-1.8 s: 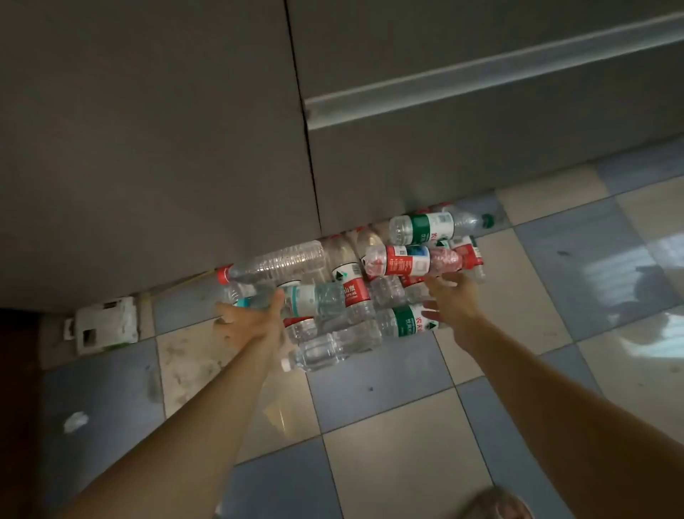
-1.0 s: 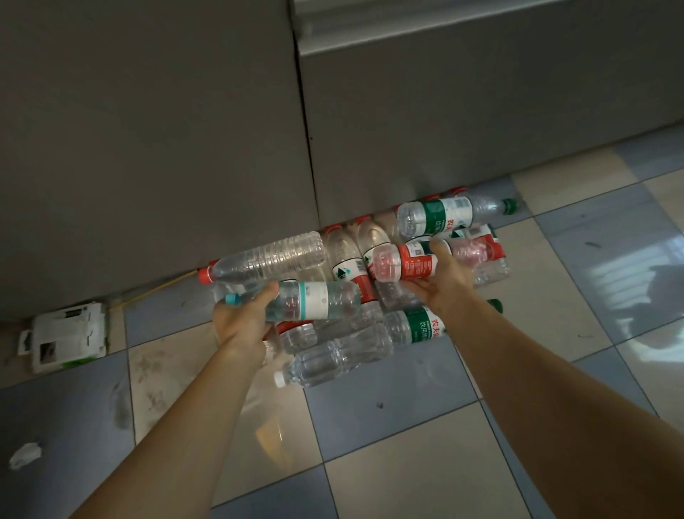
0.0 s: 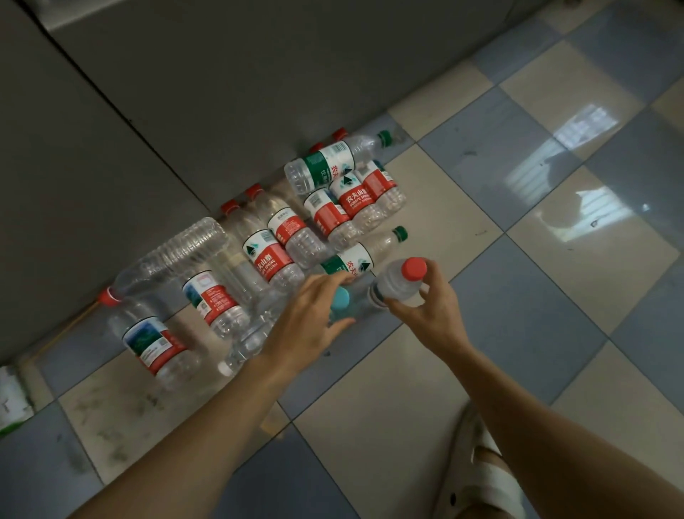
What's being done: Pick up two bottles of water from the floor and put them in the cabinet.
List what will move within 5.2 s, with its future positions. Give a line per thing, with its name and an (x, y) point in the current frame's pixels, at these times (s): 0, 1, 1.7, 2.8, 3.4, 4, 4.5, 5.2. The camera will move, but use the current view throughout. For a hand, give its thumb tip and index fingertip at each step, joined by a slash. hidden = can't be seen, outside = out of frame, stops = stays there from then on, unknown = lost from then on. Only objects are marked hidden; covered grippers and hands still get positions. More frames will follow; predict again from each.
blue-capped water bottle: (336, 303) (309, 284) hidden hidden hidden hidden hidden hidden
red-label water bottle: (395, 284) (399, 254) hidden hidden hidden hidden hidden hidden
left hand: (354, 322)/(349, 274) (341, 294)/(297, 264) unknown
right hand: (382, 300)/(405, 264) (365, 288)/(387, 252) unknown

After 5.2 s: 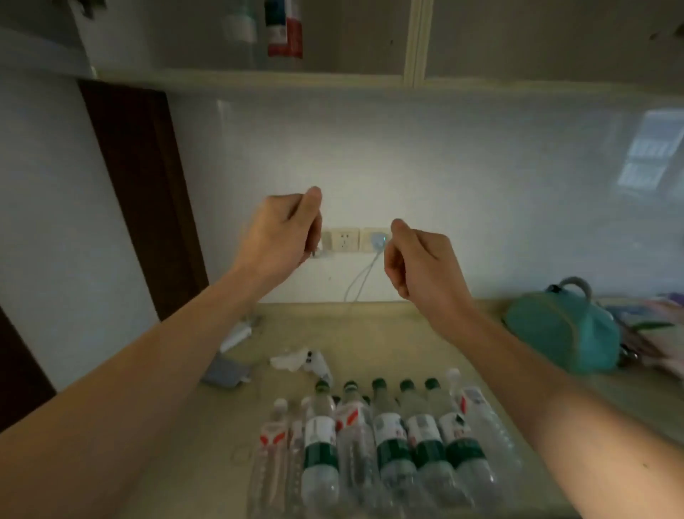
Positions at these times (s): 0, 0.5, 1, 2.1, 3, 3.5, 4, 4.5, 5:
left hand: (316, 185)/(318, 237) outside outside outside outside outside outside outside outside
right hand: (396, 223)/(391, 273) outside outside outside outside outside outside outside outside

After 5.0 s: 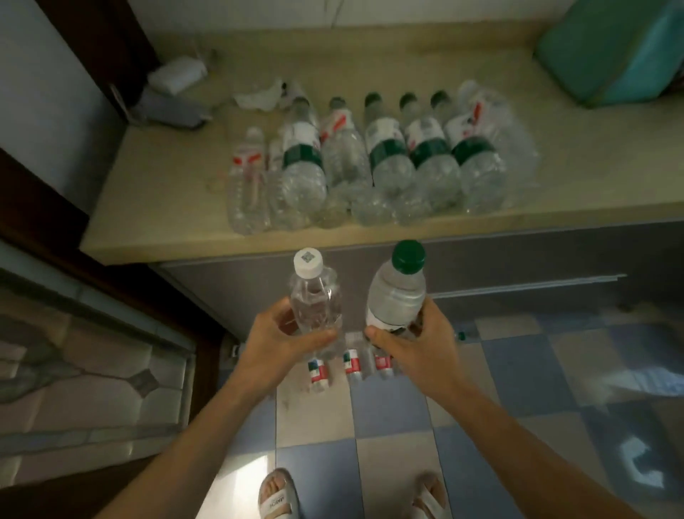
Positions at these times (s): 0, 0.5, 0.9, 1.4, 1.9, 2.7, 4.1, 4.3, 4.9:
clear white-capped water bottle: (315, 297) outside hidden hidden hidden hidden hidden hidden hidden
green-label water bottle: (395, 294) outside hidden hidden hidden hidden hidden hidden hidden
left hand: (337, 335)/(327, 308) outside unknown
right hand: (370, 331)/(389, 295) outside unknown

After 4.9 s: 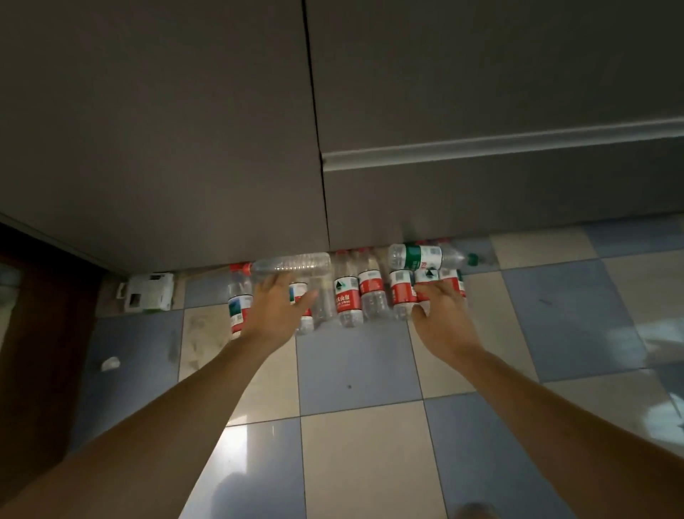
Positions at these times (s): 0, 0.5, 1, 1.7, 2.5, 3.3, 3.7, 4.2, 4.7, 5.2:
unlabeled red-capped water bottle: (289, 265) (292, 272) (295, 294) (285, 316) (318, 336) (317, 337) (295, 321) hidden hidden hidden
green-label water bottle: (430, 257) (429, 259) (432, 290) (428, 314) (377, 334) (377, 336) (363, 313) hidden hidden hidden
left hand: (314, 287)/(297, 278) (332, 283)/(313, 255) (319, 304)/(295, 287) (291, 304)/(254, 299) (339, 342)/(306, 320) (336, 349)/(310, 327) (325, 338)/(294, 313) unknown
right hand: (413, 304)/(412, 288) (401, 272)/(415, 244) (421, 310)/(441, 291) (413, 309)/(445, 295) (355, 345)/(382, 318) (358, 357)/(374, 333) (340, 341)/(358, 311) unknown

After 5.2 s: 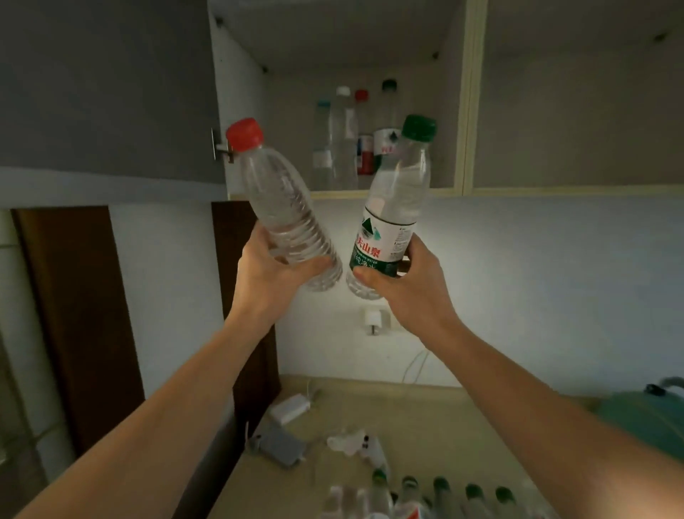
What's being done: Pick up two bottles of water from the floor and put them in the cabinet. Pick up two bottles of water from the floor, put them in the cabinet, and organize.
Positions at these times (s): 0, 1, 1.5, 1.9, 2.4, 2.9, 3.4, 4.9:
unlabeled red-capped water bottle: (286, 210) (325, 134) (340, 139) (346, 142) (345, 137) (345, 137) hidden hidden
green-label water bottle: (389, 212) (399, 128) (390, 137) (392, 139) (392, 135) (392, 135) hidden hidden
left hand: (335, 257)/(295, 221) (342, 162)/(324, 139) (353, 165)/(338, 140) (360, 165)/(340, 143) (346, 153)/(343, 161) (381, 196)/(378, 231) (385, 466)/(373, 516) outside
right hand: (355, 271)/(382, 233) (376, 164)/(393, 151) (376, 170)/(388, 156) (377, 171)/(395, 159) (391, 154)/(394, 147) (455, 240)/(454, 280) (486, 499)/outside outside

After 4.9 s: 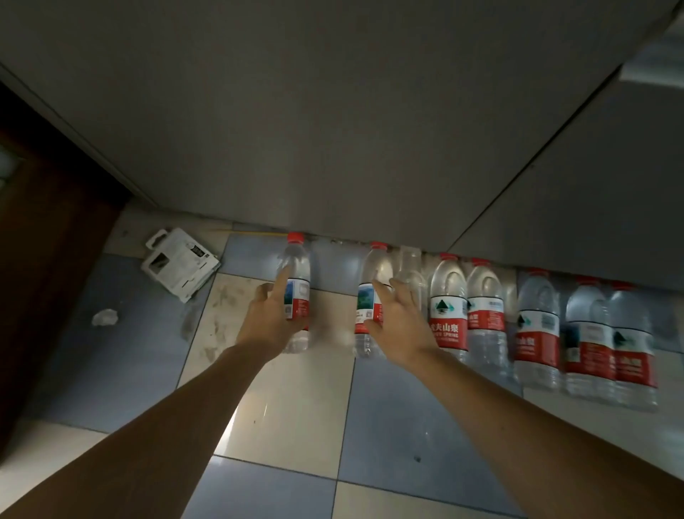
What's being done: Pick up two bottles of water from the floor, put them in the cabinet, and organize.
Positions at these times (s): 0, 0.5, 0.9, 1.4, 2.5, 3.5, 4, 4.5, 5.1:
red-label water bottle: (295, 294) (297, 328) (296, 345) (288, 333) (263, 288) hidden hidden hidden hidden
red-label water bottle: (372, 301) (356, 322) (340, 347) (340, 341) (328, 273) hidden hidden hidden hidden
left hand: (307, 314)/(284, 264) (321, 349)/(298, 299) (307, 292)/(287, 284) (297, 270)/(290, 252) (299, 309)/(262, 267) unknown
right hand: (368, 317)/(374, 276) (350, 349)/(361, 300) (329, 304)/(347, 285) (320, 283)/(327, 270) (311, 307)/(339, 257) unknown

